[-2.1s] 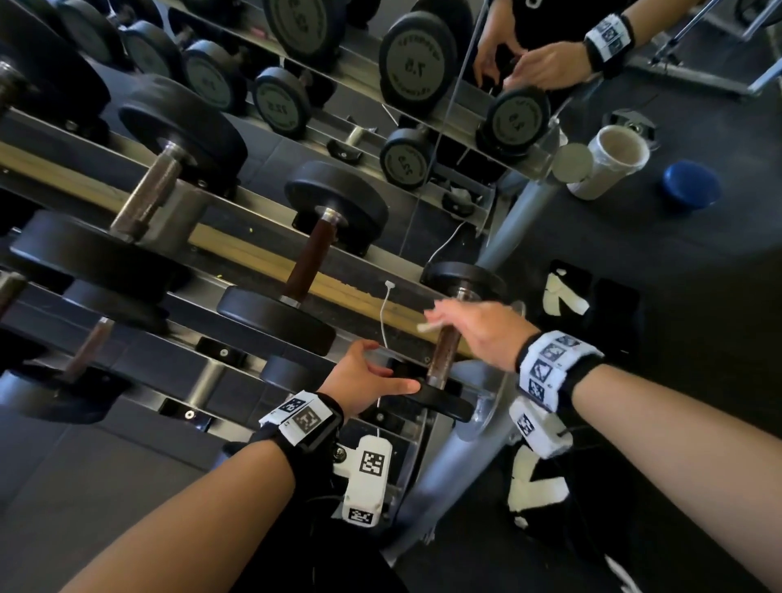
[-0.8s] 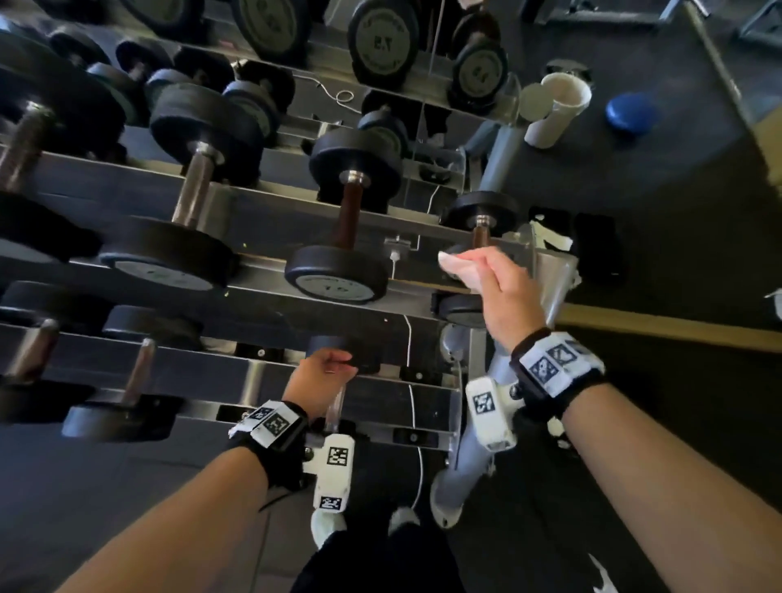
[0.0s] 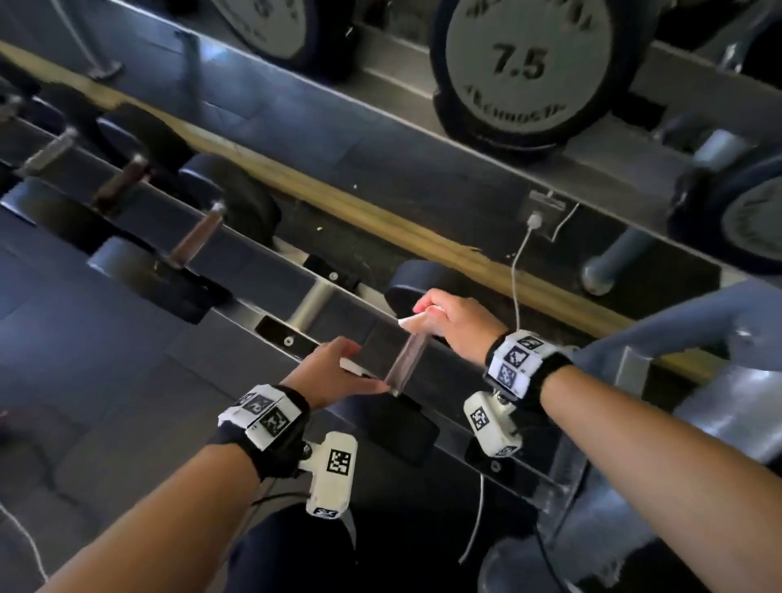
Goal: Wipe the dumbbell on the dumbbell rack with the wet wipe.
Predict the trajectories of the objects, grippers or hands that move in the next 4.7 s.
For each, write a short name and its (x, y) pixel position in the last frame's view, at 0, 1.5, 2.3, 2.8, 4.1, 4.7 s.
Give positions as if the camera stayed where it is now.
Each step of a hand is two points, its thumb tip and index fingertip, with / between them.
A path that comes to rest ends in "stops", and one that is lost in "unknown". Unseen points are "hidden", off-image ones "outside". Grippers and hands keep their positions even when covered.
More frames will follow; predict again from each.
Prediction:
white wet wipe: (413, 320) (412, 336) hidden hidden (447, 365) (444, 358)
left hand: (384, 390)/(361, 352) (405, 411)/(360, 347) (405, 414)/(356, 341) (403, 410)/(353, 338) (405, 411)/(364, 349) (391, 420)/(347, 354)
right hand: (428, 308)/(418, 317) (426, 352)/(397, 339) (400, 352)/(390, 353) (400, 349)/(393, 351) (453, 360)/(451, 342) (452, 351)/(444, 336)

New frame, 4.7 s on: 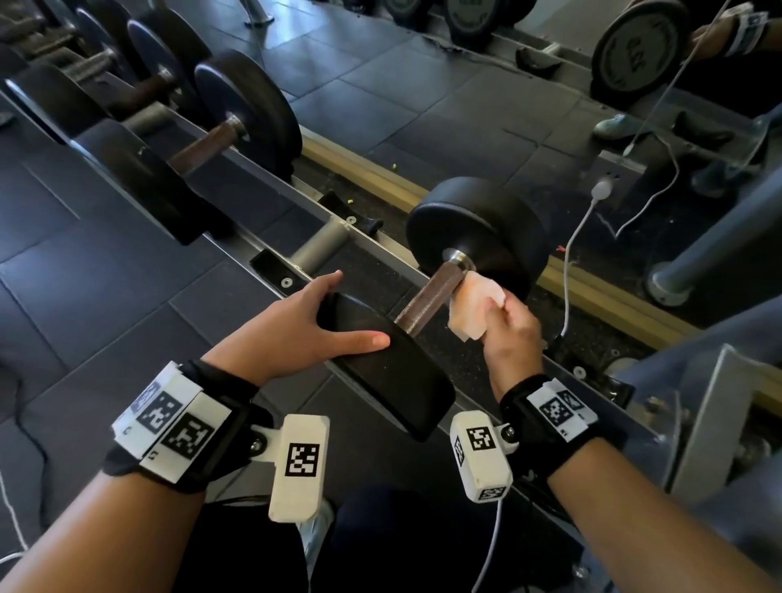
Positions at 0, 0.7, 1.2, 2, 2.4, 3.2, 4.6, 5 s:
white wet wipe: (473, 304) (468, 313) (458, 323) (438, 328) (444, 332) hidden (421, 283) (424, 250)
right hand: (485, 294)/(476, 277) (472, 302)/(464, 282) (461, 311)/(448, 294) (438, 337)/(419, 342) (448, 338)/(429, 333) (413, 286)/(380, 281) (421, 300)/(399, 298) (444, 228)/(421, 230)

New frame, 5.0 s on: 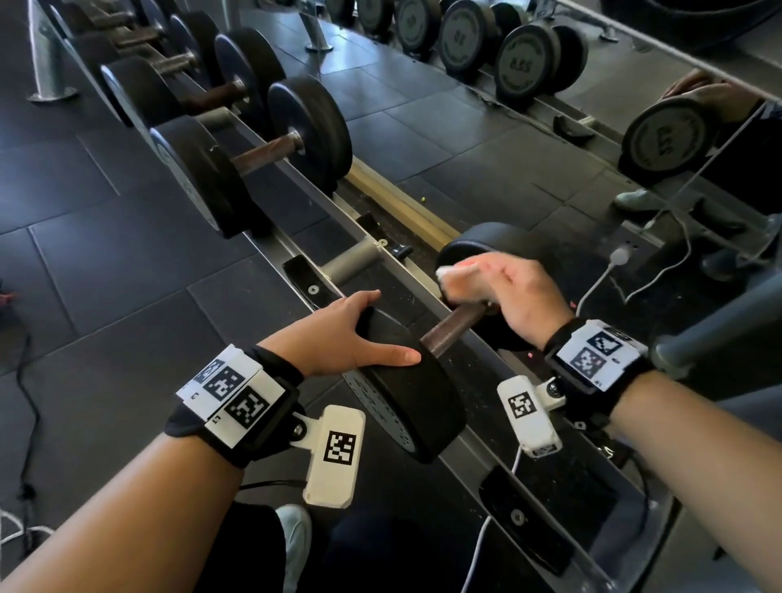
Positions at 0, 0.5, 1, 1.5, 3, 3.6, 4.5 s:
white wet wipe: (458, 282) (440, 330) (474, 310) (480, 310) (272, 152) (261, 146) (248, 141)
left hand: (419, 360)/(382, 294) (417, 359)/(382, 291) (417, 358)/(380, 288) (415, 358)/(377, 286) (213, 131)/(210, 106) (215, 142)/(186, 116) (211, 137)/(184, 116)
right hand: (481, 266)/(458, 264) (453, 347)/(421, 336) (477, 335)/(446, 313) (473, 333)/(447, 310) (264, 130)/(260, 133) (278, 160)/(254, 153) (270, 155)/(236, 135)

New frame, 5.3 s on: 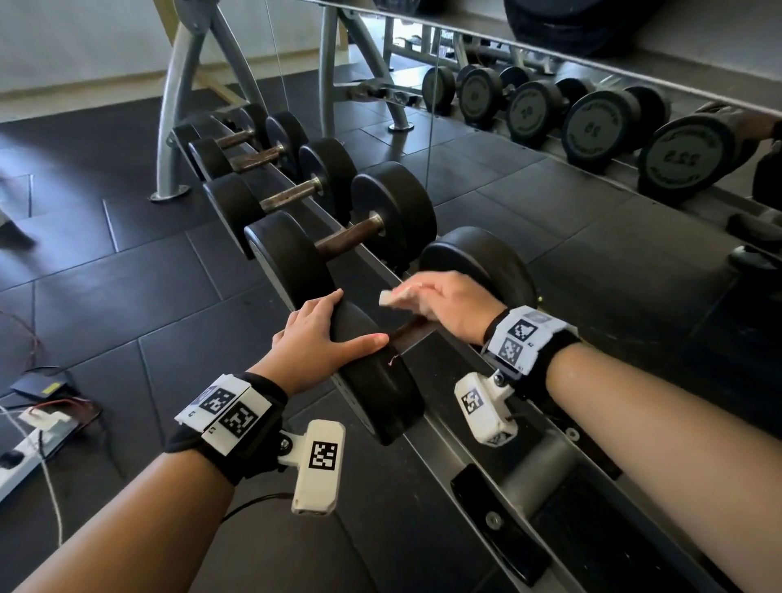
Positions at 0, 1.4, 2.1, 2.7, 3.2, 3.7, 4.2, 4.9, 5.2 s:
white wet wipe: (391, 298) (398, 284) (402, 335) (453, 333) (442, 334) (453, 348) (473, 342) (449, 346) (425, 344)
right hand: (409, 292)/(389, 299) (405, 280)/(393, 298) (401, 325)/(386, 338) (468, 327)/(460, 331) (458, 316)/(453, 305) (450, 337)/(439, 336) (491, 330)/(491, 318) (454, 322)/(441, 323) (424, 341)/(412, 327)

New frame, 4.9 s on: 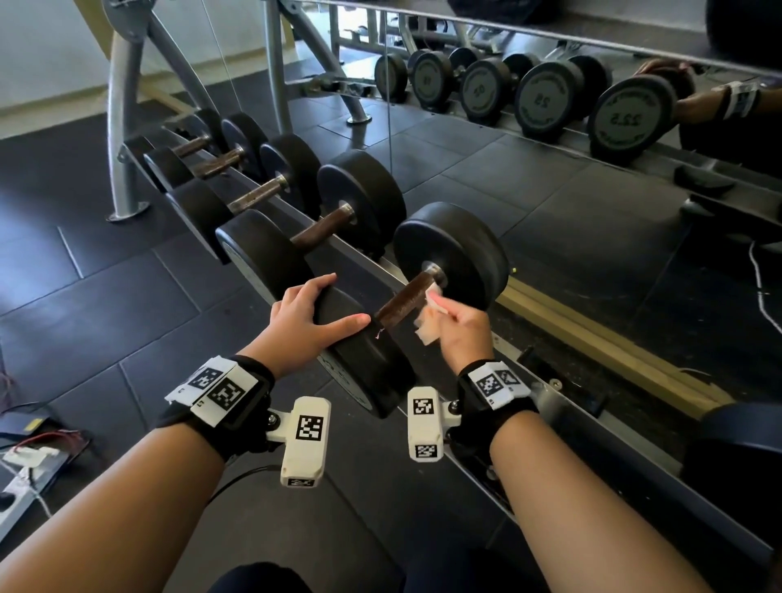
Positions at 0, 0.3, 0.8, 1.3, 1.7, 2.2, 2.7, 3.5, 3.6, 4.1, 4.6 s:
white wet wipe: (430, 317) (407, 319) (411, 316) (408, 325) (425, 298) (414, 280) (408, 286) (410, 290) (415, 288) (395, 311) (397, 302)
right hand: (432, 293)/(420, 296) (406, 315)/(393, 304) (413, 312)/(396, 305) (407, 310)/(401, 302) (441, 277)/(425, 269) (422, 303)/(399, 286) (429, 302)/(398, 290) (434, 325)/(396, 293) (435, 326)/(399, 294) (421, 347)/(379, 316) (438, 326)/(398, 295)

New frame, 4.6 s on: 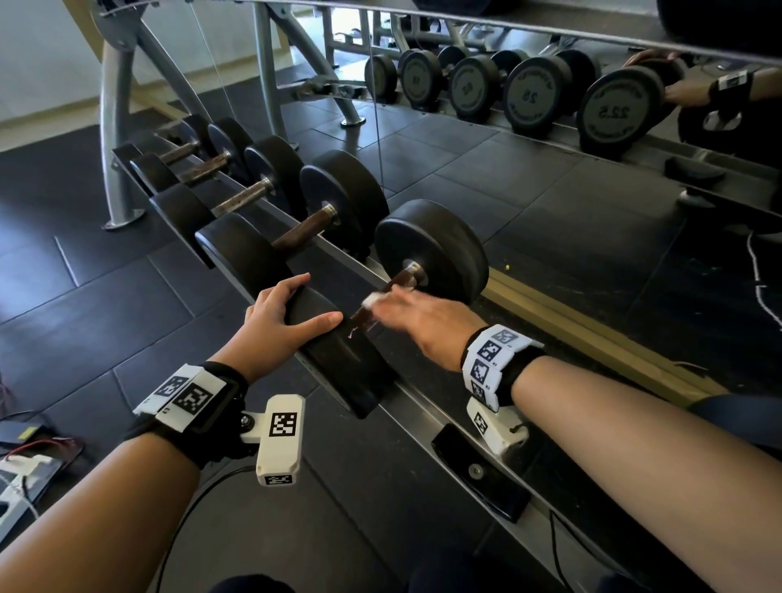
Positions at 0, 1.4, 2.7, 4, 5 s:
white wet wipe: (374, 301) (408, 283) (359, 287) (273, 203) hidden
left hand: (335, 317)/(308, 277) (334, 318)/(307, 275) (337, 317)/(300, 271) (257, 249)/(222, 213) (255, 247)/(221, 211)
right hand: (417, 324)/(375, 294) (406, 268)/(398, 273) (350, 269)/(340, 284) (273, 200)/(265, 201) (277, 241)/(266, 246)

